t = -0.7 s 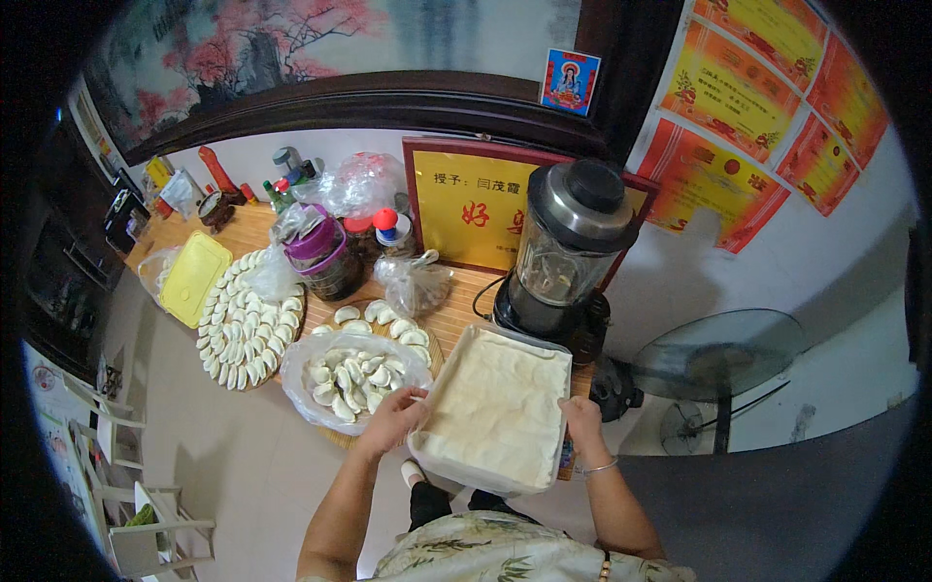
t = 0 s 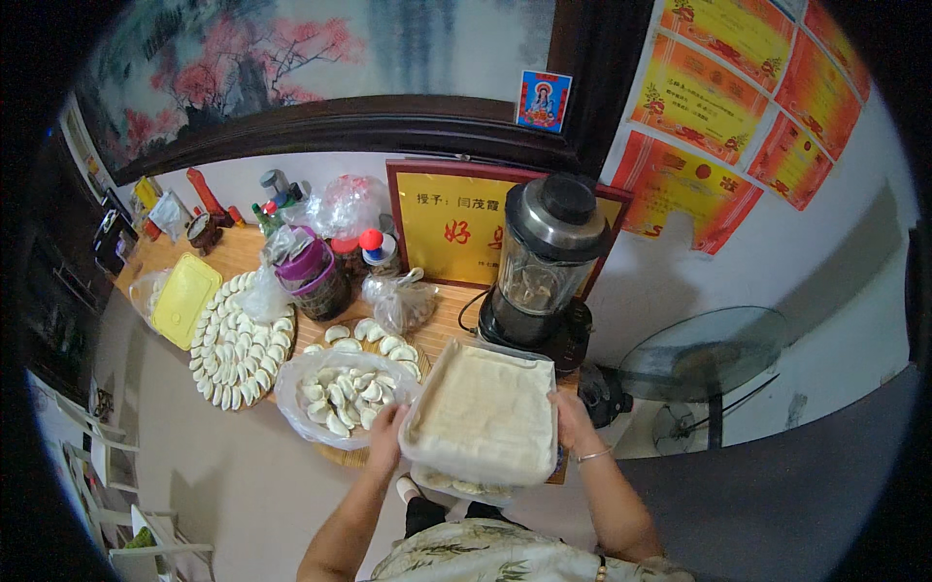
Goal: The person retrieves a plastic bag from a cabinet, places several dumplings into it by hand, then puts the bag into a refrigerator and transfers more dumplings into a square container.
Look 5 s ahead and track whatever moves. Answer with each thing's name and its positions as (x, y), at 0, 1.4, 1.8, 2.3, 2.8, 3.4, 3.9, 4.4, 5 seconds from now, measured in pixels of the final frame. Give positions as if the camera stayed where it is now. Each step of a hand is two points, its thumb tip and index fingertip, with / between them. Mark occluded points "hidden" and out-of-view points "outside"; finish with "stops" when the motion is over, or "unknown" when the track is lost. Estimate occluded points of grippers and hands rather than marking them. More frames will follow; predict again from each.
cloth-lined rectangular plastic tray: (482, 413) (493, 412) (491, 414) (482, 430) (469, 433) (467, 442) (500, 462) (507, 430) (503, 426)
clear plastic container of dumplings: (466, 477) (461, 463) (461, 465) (463, 498) hidden hidden hidden hidden hidden
left hand: (404, 409)/(407, 408) (424, 470)/(421, 451) (425, 468)/(421, 449) (425, 459)/(422, 450) (411, 479)/(409, 469) (418, 487)/(403, 482) (429, 486)/(421, 476) (450, 398)/(445, 384) (435, 400)/(431, 389)
right hand: (550, 395)/(538, 391) (548, 422)/(540, 412) (547, 427)/(537, 414) (536, 428)/(535, 427) (526, 361)/(523, 359) (522, 386)/(514, 395) (581, 426)/(570, 433) (582, 450)/(572, 447) (580, 444)/(575, 444)

